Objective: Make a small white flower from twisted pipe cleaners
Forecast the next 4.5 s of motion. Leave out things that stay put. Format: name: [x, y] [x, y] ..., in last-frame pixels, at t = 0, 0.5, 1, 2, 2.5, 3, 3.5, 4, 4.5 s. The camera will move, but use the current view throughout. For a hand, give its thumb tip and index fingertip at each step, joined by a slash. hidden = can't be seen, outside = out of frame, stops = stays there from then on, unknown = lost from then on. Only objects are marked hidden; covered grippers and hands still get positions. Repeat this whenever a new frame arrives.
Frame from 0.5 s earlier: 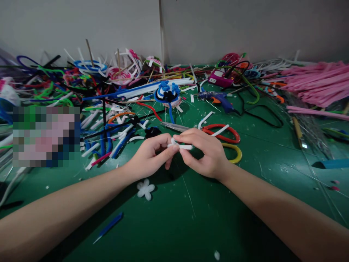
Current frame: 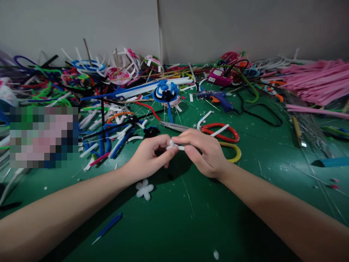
right hand: [185, 147]/[173, 142] [178, 148]/[172, 142] stops

